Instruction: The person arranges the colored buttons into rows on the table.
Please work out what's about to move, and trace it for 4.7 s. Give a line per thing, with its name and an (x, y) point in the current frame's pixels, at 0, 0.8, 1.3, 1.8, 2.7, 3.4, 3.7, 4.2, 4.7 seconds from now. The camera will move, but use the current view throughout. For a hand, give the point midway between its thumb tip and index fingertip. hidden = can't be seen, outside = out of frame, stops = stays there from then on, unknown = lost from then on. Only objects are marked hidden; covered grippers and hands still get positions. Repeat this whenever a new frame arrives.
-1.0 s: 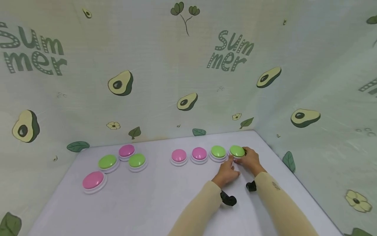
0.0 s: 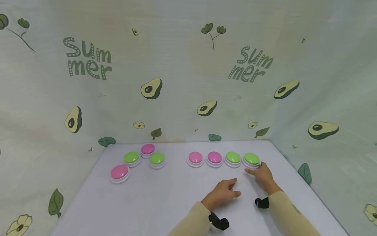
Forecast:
light pink button with white base: (120, 173) (120, 173) (119, 173) (125, 175) (140, 184) (153, 184) (167, 183) (187, 181) (196, 179)
left hand: (241, 189) (144, 178) (114, 175) (120, 179) (135, 187) (149, 186) (163, 185) (184, 183) (193, 180)
right hand: (257, 168) (173, 181) (148, 188) (143, 187) (144, 187) (157, 187) (170, 185) (190, 183) (199, 181)

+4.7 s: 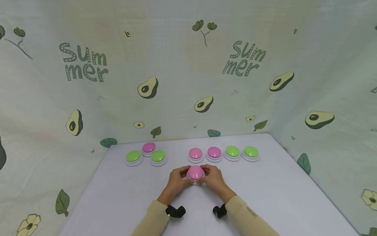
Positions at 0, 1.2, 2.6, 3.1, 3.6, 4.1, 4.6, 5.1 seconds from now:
green button with white base: (158, 157) (158, 157) (158, 157) (158, 157) (158, 156) (160, 158) (164, 165) (164, 165)
left hand: (193, 176) (196, 175) (168, 167) (152, 159) (155, 159) (158, 161) (161, 167) (160, 168)
right hand: (199, 176) (202, 175) (202, 173) (188, 165) (171, 169) (169, 170) stops

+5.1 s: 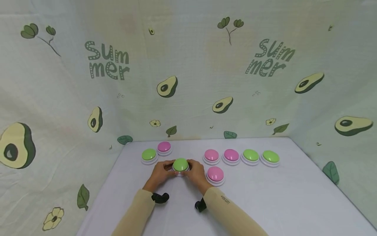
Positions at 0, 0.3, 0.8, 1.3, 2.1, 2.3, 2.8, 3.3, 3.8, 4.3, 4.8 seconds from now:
green button with white base: (181, 166) (181, 168) (187, 169) (206, 165) (235, 168) (240, 170) stops
left hand: (176, 169) (177, 171) (182, 172) (202, 168) (230, 172) (233, 174) (238, 179) (237, 179) (238, 180) (238, 183) (238, 184)
right hand: (185, 168) (185, 170) (191, 171) (210, 168) (240, 172) (244, 173) (245, 176) stops

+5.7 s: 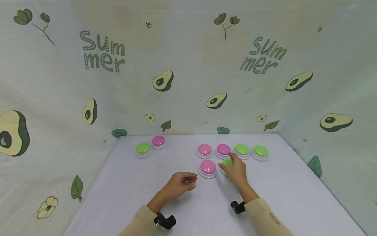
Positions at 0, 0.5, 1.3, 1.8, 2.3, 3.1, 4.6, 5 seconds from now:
green button with white base: (143, 149) (143, 149) (144, 149) (144, 149) (150, 156) (159, 168) (220, 163) (237, 162)
left hand: (198, 183) (155, 159) (140, 151) (141, 151) (149, 157) (156, 170) (217, 166) (234, 164)
right hand: (227, 161) (186, 166) (171, 175) (170, 174) (166, 169) (163, 171) (223, 165) (242, 164)

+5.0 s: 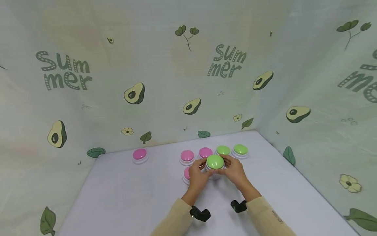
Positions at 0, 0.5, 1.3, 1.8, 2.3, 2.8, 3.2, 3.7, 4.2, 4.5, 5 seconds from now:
green button with white base: (215, 163) (228, 163) (232, 165) stops
left hand: (212, 166) (223, 167) (232, 172) (233, 172) (233, 173) (233, 174) (211, 164) (168, 156) (141, 157) (136, 156) (137, 158)
right hand: (219, 165) (232, 165) (237, 168) (236, 167) (236, 168) (236, 168) (231, 162) (192, 162) (163, 173) (159, 176) (158, 175)

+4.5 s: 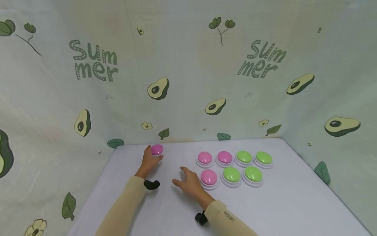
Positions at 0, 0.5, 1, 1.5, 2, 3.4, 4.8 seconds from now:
magenta button with white base: (157, 151) (157, 151) (165, 156) (170, 161) (172, 165) (195, 162) (272, 166)
left hand: (155, 152) (155, 154) (163, 159) (167, 164) (166, 167) (190, 166) (270, 173)
right hand: (177, 176) (175, 175) (175, 173) (177, 172) (177, 171) (201, 165) (280, 171)

